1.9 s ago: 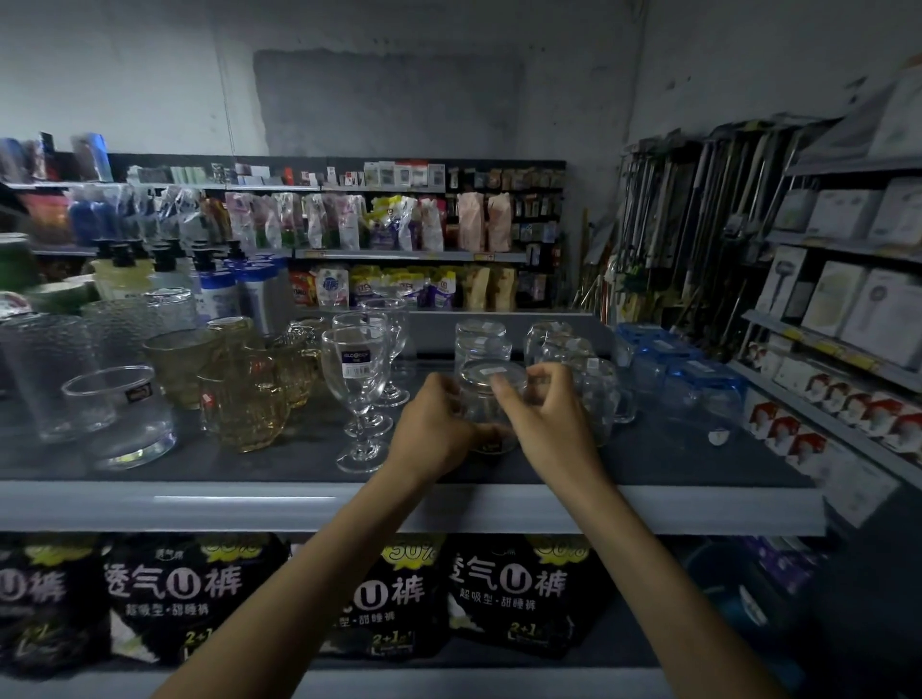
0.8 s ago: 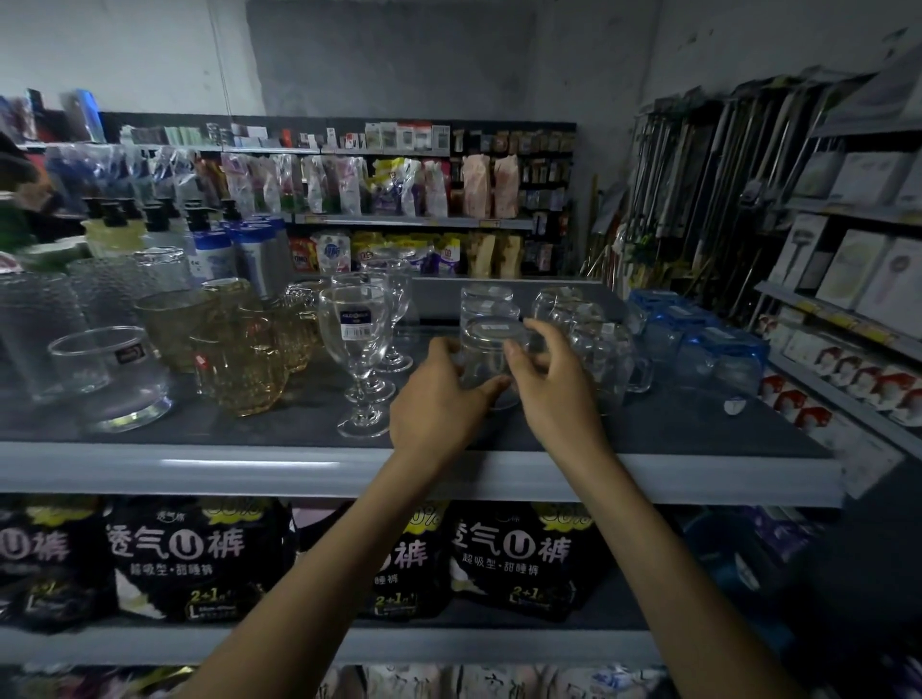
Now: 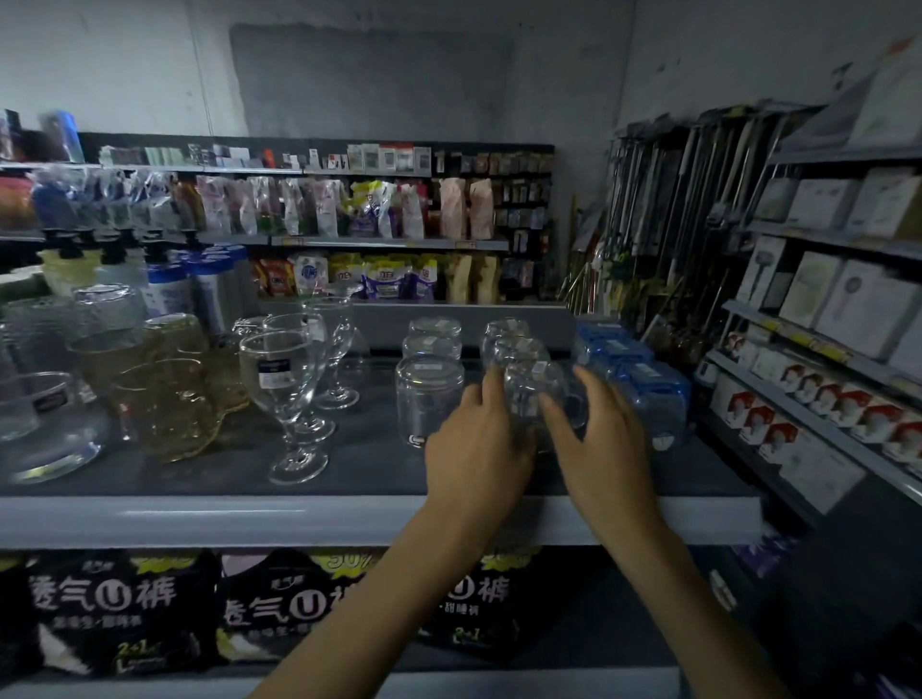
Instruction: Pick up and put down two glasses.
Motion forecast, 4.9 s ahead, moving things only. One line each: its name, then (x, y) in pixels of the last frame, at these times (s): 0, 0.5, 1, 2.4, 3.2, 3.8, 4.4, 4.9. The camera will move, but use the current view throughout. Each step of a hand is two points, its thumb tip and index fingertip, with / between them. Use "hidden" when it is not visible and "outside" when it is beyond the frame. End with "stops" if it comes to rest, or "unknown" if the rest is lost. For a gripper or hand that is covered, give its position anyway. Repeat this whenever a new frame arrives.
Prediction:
clear glass tumbler with dark label: (35, 428) (35, 428) (35, 428) (35, 428) outside outside (346, 513) (452, 436)
left hand: (530, 418)/(500, 359) (543, 422)/(502, 367) (456, 405)/(426, 358) (153, 504)/(167, 475) outside outside (334, 598)/(310, 487) (475, 486)/(431, 420)
right hand: (546, 393)/(574, 358) (546, 403)/(566, 370) (485, 396)/(495, 357) (185, 475)/(175, 429) outside outside (302, 595)/(345, 395) (440, 480)/(472, 390)

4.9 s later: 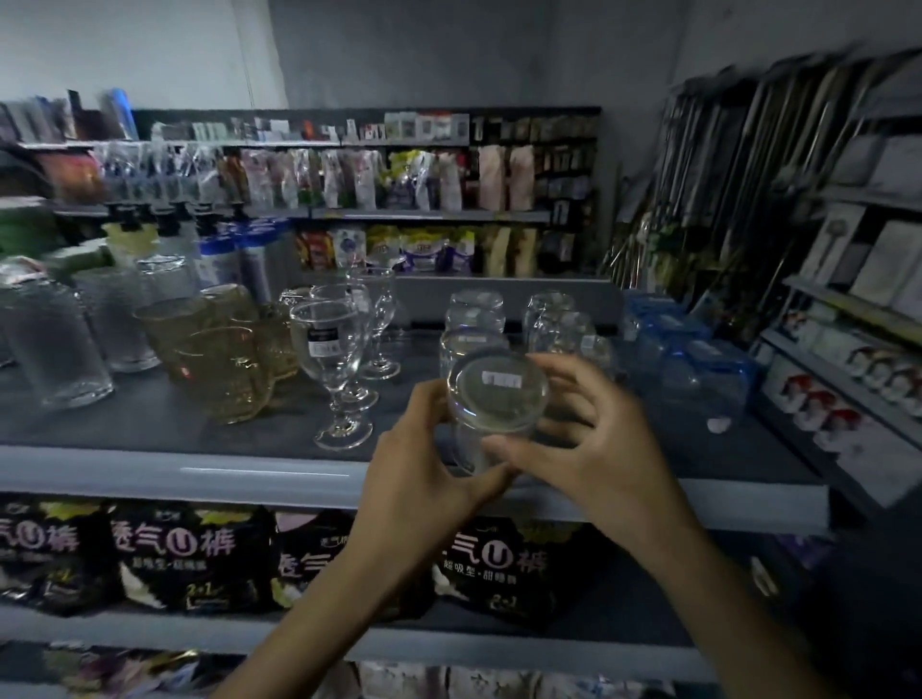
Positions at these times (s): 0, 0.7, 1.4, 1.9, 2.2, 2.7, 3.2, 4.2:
clear glass tumbler with dark label: (496, 411) (468, 402) (470, 401) (472, 408) (468, 403) (473, 408) stops
left hand: (519, 461)/(475, 394) (478, 439)/(454, 407) (477, 437)/(445, 365) (463, 414)/(455, 358) (465, 417)/(442, 339) (473, 404)/(453, 348) (456, 340)/(451, 316) (463, 419)/(449, 360)
right hand: (485, 454)/(518, 364) (465, 424)/(485, 355) (467, 419)/(498, 340) (473, 402)/(480, 363) (499, 360)/(492, 335) (500, 340)/(487, 334) (493, 331)/(490, 322) (497, 396)/(503, 358)

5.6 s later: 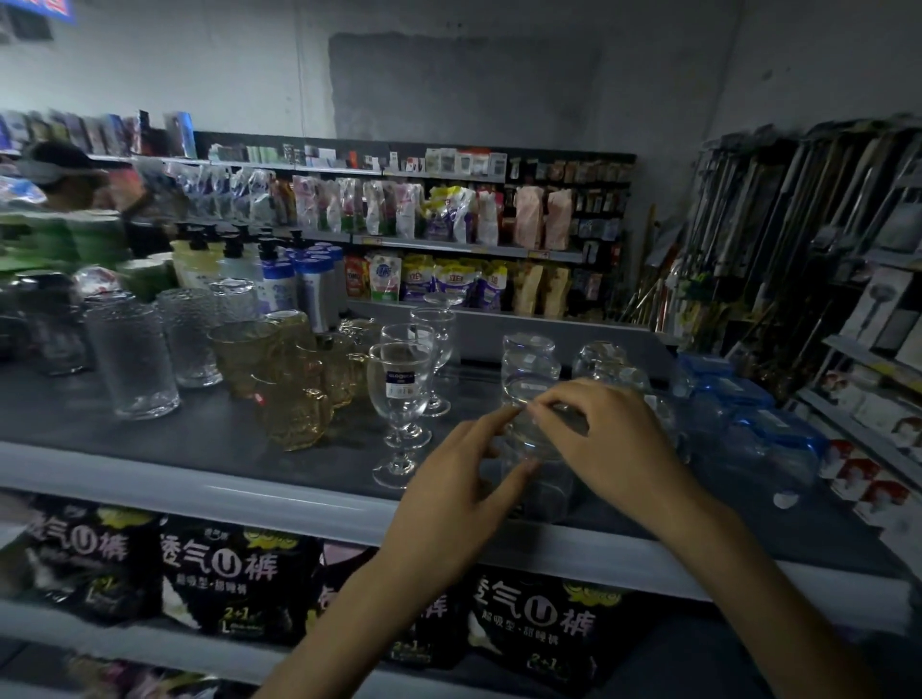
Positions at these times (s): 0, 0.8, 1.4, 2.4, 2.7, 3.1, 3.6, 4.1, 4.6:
stemmed glass with dark label: (399, 398) (394, 412) (284, 453) (157, 361) (167, 369) stops
stemmed glass with white sticker: (413, 362) (408, 353) (440, 350) (106, 493) (83, 493) (144, 506) (247, 565) (473, 500) (567, 424)
left hand: (533, 460)/(523, 399) (410, 405)/(382, 373) (290, 507)/(258, 454) (141, 345)/(115, 302) (155, 354)/(128, 312) (2, 470)/(5, 388) (140, 555)/(193, 478) (365, 341)/(419, 351) (409, 349)/(470, 320)
right hand: (536, 404)/(527, 407) (411, 379)/(420, 365) (429, 368)/(465, 358) (111, 496)/(168, 454) (83, 496)/(153, 443) (160, 511)/(189, 487) (260, 589)/(404, 521) (419, 543)/(499, 470) (521, 457)/(598, 395)

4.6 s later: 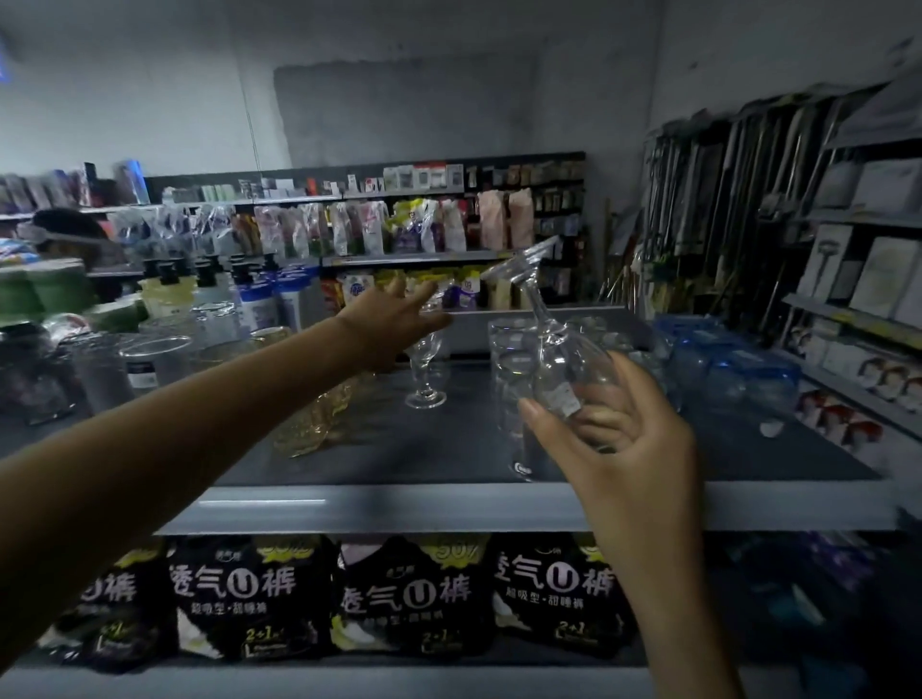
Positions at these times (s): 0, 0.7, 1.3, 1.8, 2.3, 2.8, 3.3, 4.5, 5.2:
stemmed glass with white sticker: (568, 368) (590, 351) (519, 250) (501, 294) (502, 297) (494, 301) stops
clear stemmed glass: (424, 346) (418, 313) (424, 354) stops
left hand: (402, 342)/(458, 307) (401, 322)/(403, 269) (450, 361)/(412, 357) (444, 365)/(404, 369) (442, 370)/(419, 377) (443, 382)/(410, 376) (431, 385)/(402, 377) (431, 380)/(405, 375) (436, 379)/(407, 379)
right hand: (530, 403)/(591, 339) (550, 382)/(599, 330) (480, 276)/(517, 276) (470, 315)/(507, 310) (467, 321)/(507, 314) (465, 328)/(503, 312) stops

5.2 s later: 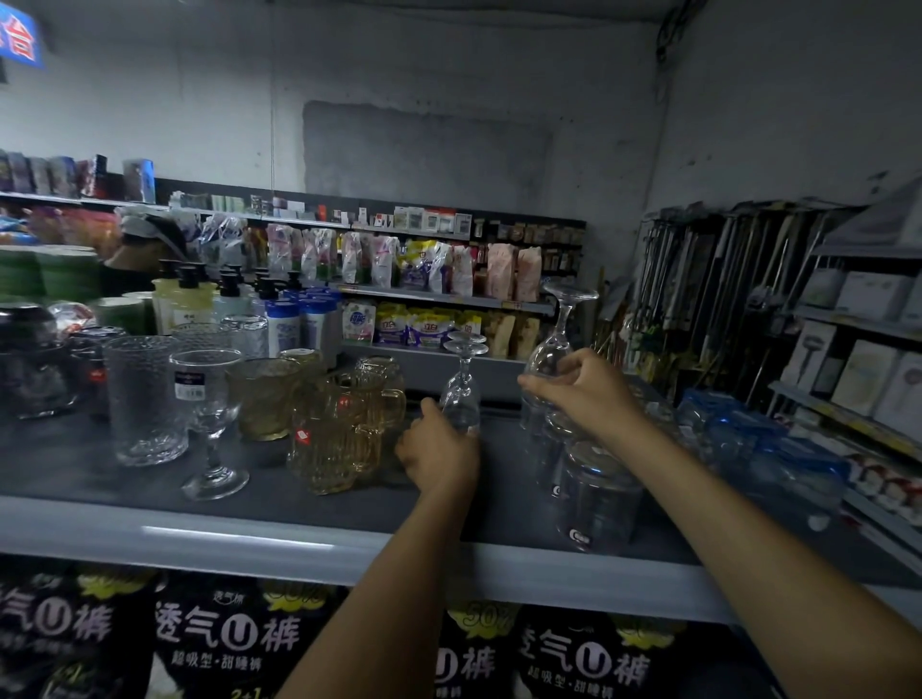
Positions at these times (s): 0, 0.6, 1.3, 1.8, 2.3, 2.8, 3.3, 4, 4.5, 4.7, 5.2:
stemmed glass with white sticker: (549, 357) (555, 355) (511, 364) (463, 417) (460, 417) (458, 412) (460, 410) (458, 411) (456, 415) stops
left hand: (472, 425)/(442, 421) (480, 445)/(436, 424) (489, 400)/(470, 366) (475, 449)/(454, 428) (464, 446)/(450, 427) (446, 427)/(438, 410) (452, 425)/(439, 411) (461, 438)/(438, 413) (471, 443)/(441, 419) (468, 447)/(439, 423) (469, 455)/(444, 437)
right hand: (518, 378)/(556, 368) (525, 368)/(558, 366) (486, 402)/(532, 367) (461, 472)/(479, 443) (466, 455)/(473, 433) (460, 440)/(469, 423) (464, 433)/(473, 412) (488, 434)/(476, 416) (485, 432)/(476, 414) (484, 435)/(473, 415) (489, 429)/(491, 398)

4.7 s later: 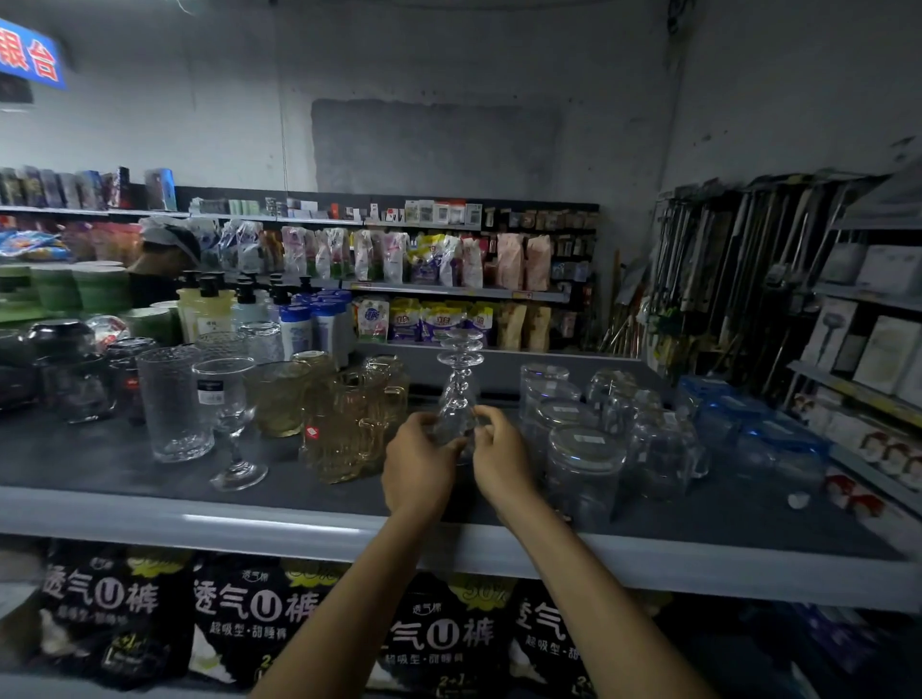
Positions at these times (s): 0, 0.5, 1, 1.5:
left hand: (464, 438)/(438, 417) (463, 446)/(440, 430) (235, 440)/(236, 396) (200, 400)/(198, 365)
right hand: (481, 427)/(470, 408) (482, 421)/(484, 392) (298, 409)/(294, 367) (217, 415)/(212, 349)

